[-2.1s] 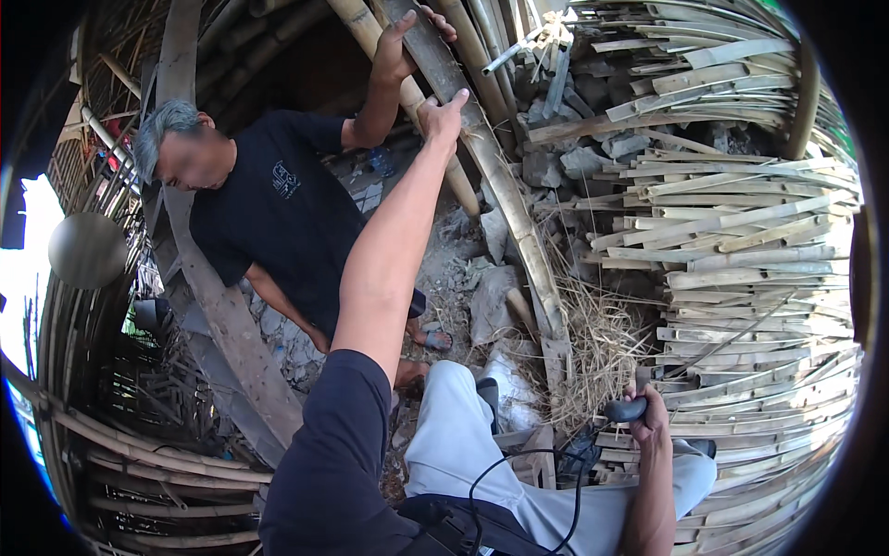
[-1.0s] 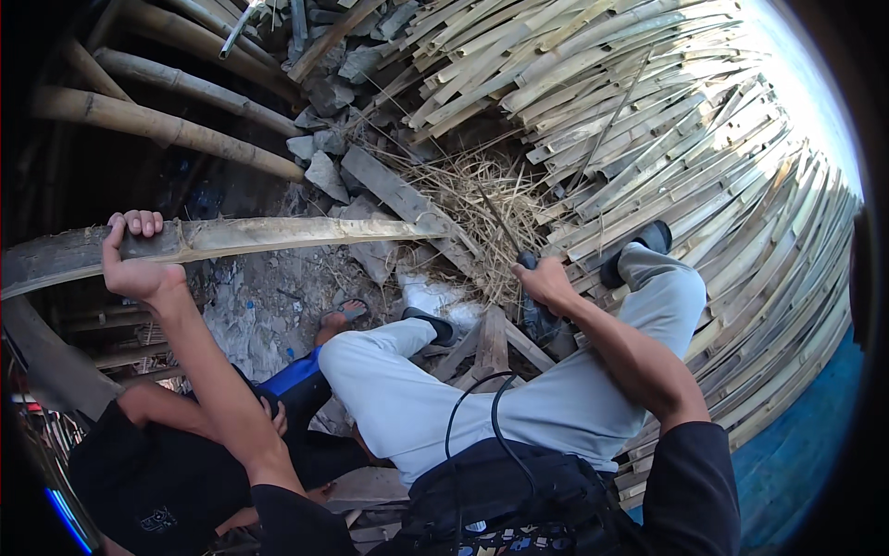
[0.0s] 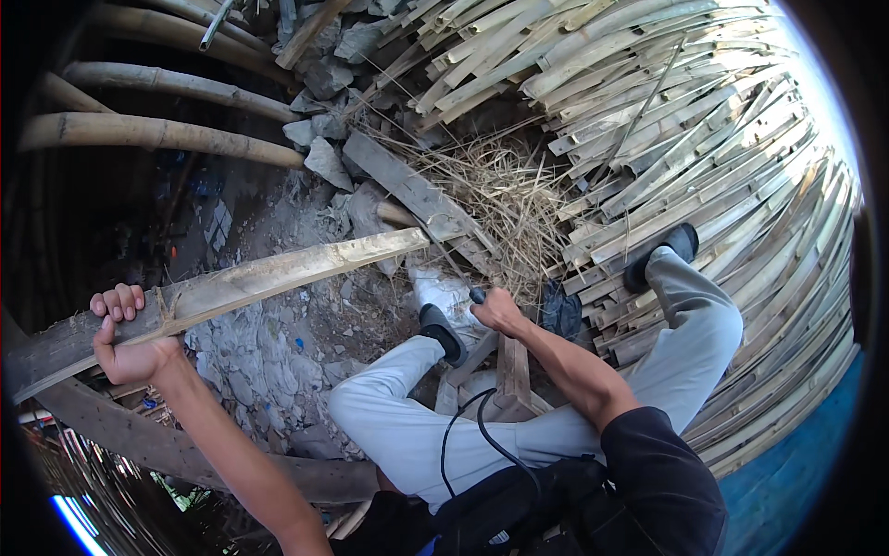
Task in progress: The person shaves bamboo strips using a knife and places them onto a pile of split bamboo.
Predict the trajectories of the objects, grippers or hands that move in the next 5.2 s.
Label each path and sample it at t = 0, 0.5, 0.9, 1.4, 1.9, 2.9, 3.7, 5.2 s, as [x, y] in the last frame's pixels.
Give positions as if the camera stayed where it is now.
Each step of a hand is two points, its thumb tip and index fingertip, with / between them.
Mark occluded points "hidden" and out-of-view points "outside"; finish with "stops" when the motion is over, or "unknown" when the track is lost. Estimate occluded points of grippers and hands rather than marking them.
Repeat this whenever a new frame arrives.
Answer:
long split bamboo strip: [236, 286] [279, 299] [273, 307] [277, 303] [281, 302] [281, 303] [292, 298] [305, 299]
long knife with black handle: [449, 259] [443, 257] [311, 198] [451, 247] [451, 255] [467, 258] [497, 197] [492, 249]
left hand: [110, 318]/[104, 303] [126, 372]/[117, 356] [127, 378]/[115, 360] [129, 384]/[112, 360] [134, 393]/[116, 366] stops
right hand: [479, 301]/[494, 302] [464, 301]/[481, 303] [386, 266]/[394, 261] [468, 276]/[480, 278] [473, 289]/[490, 290] [486, 287]/[494, 290] [500, 246]/[518, 252] [498, 263]/[517, 281]

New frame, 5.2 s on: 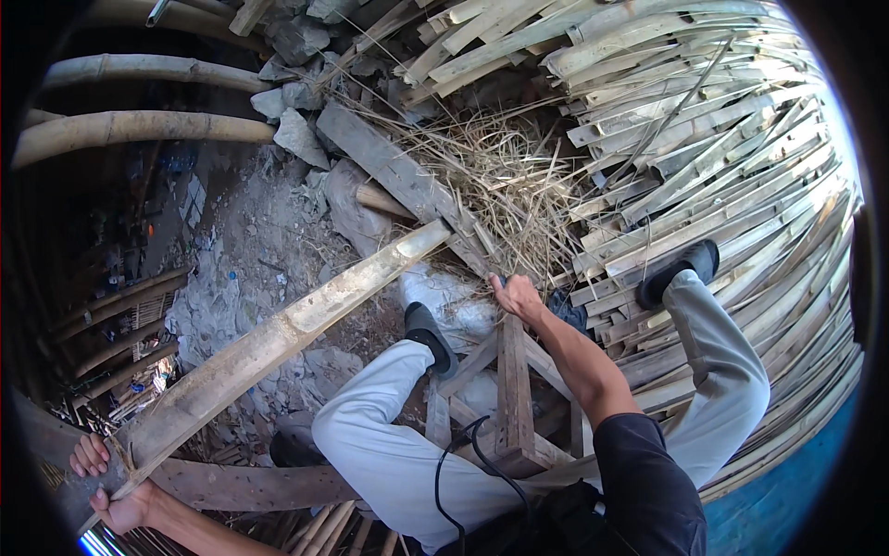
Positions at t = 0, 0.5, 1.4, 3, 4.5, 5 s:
long split bamboo strip: [264, 345] [267, 334] [241, 353] [244, 357] hidden [240, 311]
long knife with black handle: [485, 253] [487, 254] [417, 243] [479, 218] [487, 249] [474, 218]
left hand: [107, 497]/[85, 471] [93, 484]/[73, 458] [95, 493]/[71, 464] [91, 505]/[63, 470] unknown
right hand: [492, 271]/[512, 289] [496, 284]/[517, 292] [476, 307]/[483, 304] [510, 254]/[519, 247] [498, 280]/[503, 279] [490, 245]/[499, 243]

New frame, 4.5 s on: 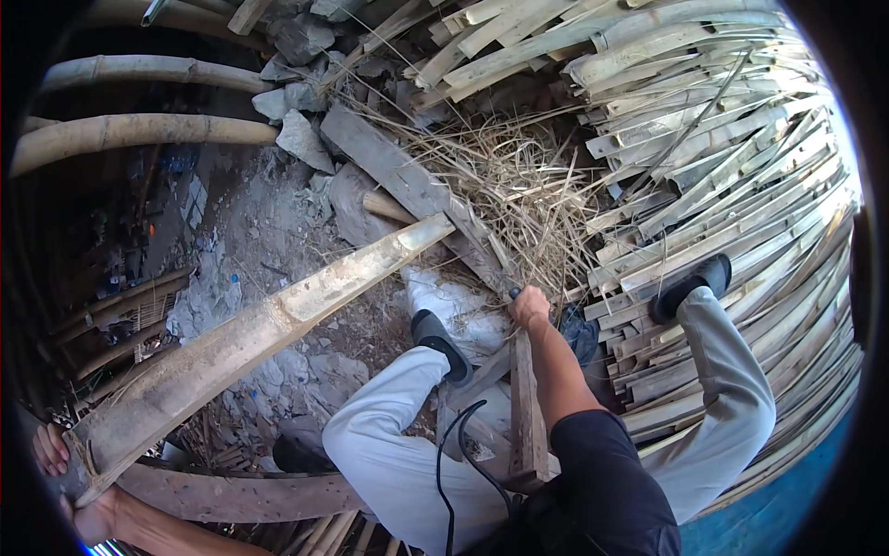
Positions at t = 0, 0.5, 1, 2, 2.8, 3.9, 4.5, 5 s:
long split bamboo strip: hidden [248, 341] [238, 353] [215, 382] hidden [143, 546] [147, 535] [142, 540]
long knife with black handle: [500, 261] [488, 234] [497, 217] [504, 215] [414, 260] [346, 368] [300, 381] [310, 401]
right hand: [511, 293]/[516, 292] [505, 262]/[514, 258] [530, 226]/[534, 229] [530, 254]/[541, 255] [402, 407]/[450, 404] [382, 430]/[400, 410] [368, 436]/[393, 421] [398, 470]/[425, 452]

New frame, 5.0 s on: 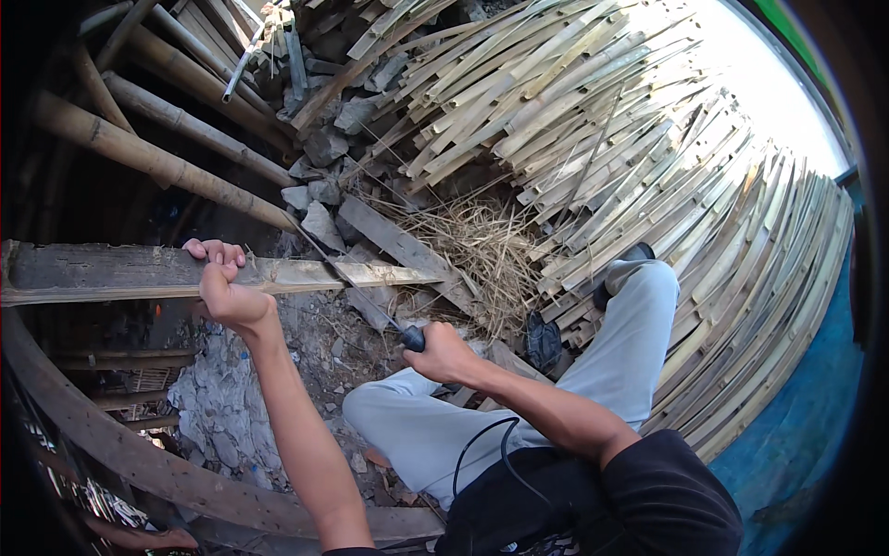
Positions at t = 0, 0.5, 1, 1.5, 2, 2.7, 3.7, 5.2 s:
long split bamboo strip: [236, 274] [232, 265] [225, 290] [242, 280] [239, 287] [247, 275] [305, 90] [312, 348]
long knife with black handle: [356, 288] [372, 288] [301, 296] [321, 285] [381, 286] [384, 281] [423, 88] [358, 324]
left hand: [225, 259]/[205, 244] [227, 243]/[215, 233] [220, 269]/[199, 260] [231, 258]/[209, 246] [220, 271]/[198, 257] [233, 261]/[212, 243] [321, 116]/[354, 85] [232, 425]/[223, 405]
right hand: [405, 346]/[423, 346] [409, 332]/[430, 340] [351, 338]/[386, 341] [373, 325]/[408, 332] [407, 322]/[431, 328] [421, 314]/[440, 328] [373, 233]/[413, 186] [326, 293]/[345, 299]

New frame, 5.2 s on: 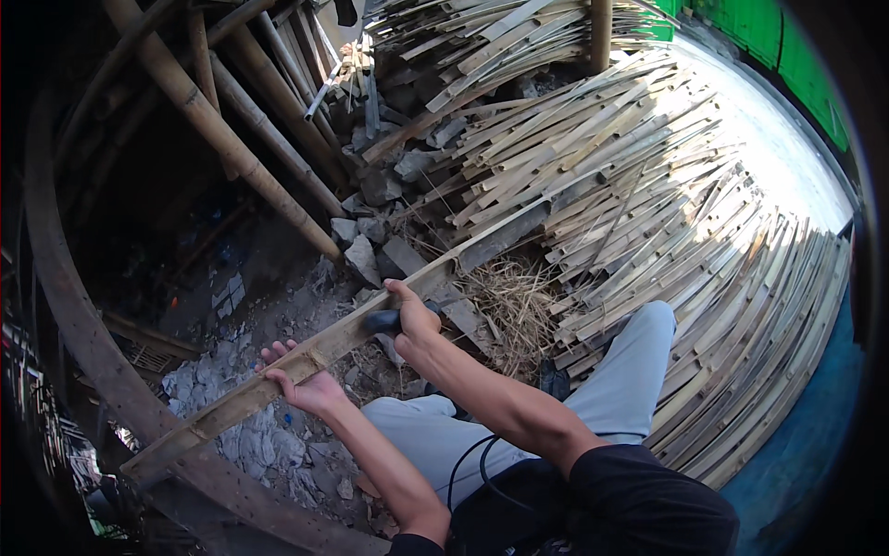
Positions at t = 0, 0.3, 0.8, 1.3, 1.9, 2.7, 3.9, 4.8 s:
long split bamboo strip: [364, 322] [346, 338] [328, 304] [299, 268] [324, 223] [332, 237] [320, 248] [351, 197]
long knife with black handle: [406, 314] [407, 322] [451, 319] [498, 266] [486, 253] [376, 271] [360, 271] [393, 234]
left hand: [266, 370]/[260, 354] [272, 382]/[260, 354] [211, 340]/[225, 340] [228, 232]/[242, 241] [249, 156]/[261, 165] [256, 176]/[259, 180] [241, 183]/[245, 186] [293, 126]/[294, 131]
right hand: [389, 279]/[397, 294] [391, 286]/[401, 301] [424, 312]/[421, 321] [508, 311]/[511, 335] [501, 298]/[504, 320] [415, 311]/[429, 331] [393, 322]/[414, 341] [411, 286]/[430, 304]

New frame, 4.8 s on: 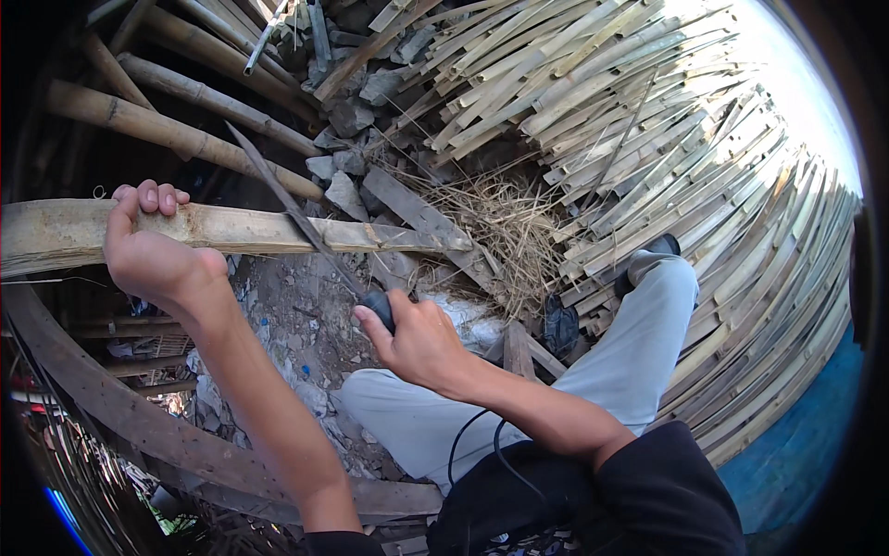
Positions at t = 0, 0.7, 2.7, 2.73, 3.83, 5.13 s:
long split bamboo strip: [236, 229] [234, 241] [297, 232] [295, 228] [341, 131] [341, 149]
long knife with black handle: [317, 239] [319, 231] [422, 248] [415, 245] [457, 253] [478, 276]
left hand: [133, 184]/[136, 189] [149, 199]/[143, 202] [120, 213]/[113, 205] [121, 194]/[115, 188] [238, 26]/[230, 21] [225, 59]/[217, 46]
right hand: [349, 309]/[383, 313] [363, 288]/[393, 306] [457, 303]/[465, 303] [450, 300]/[460, 299] [470, 287]/[484, 291] [494, 308]/[501, 310]

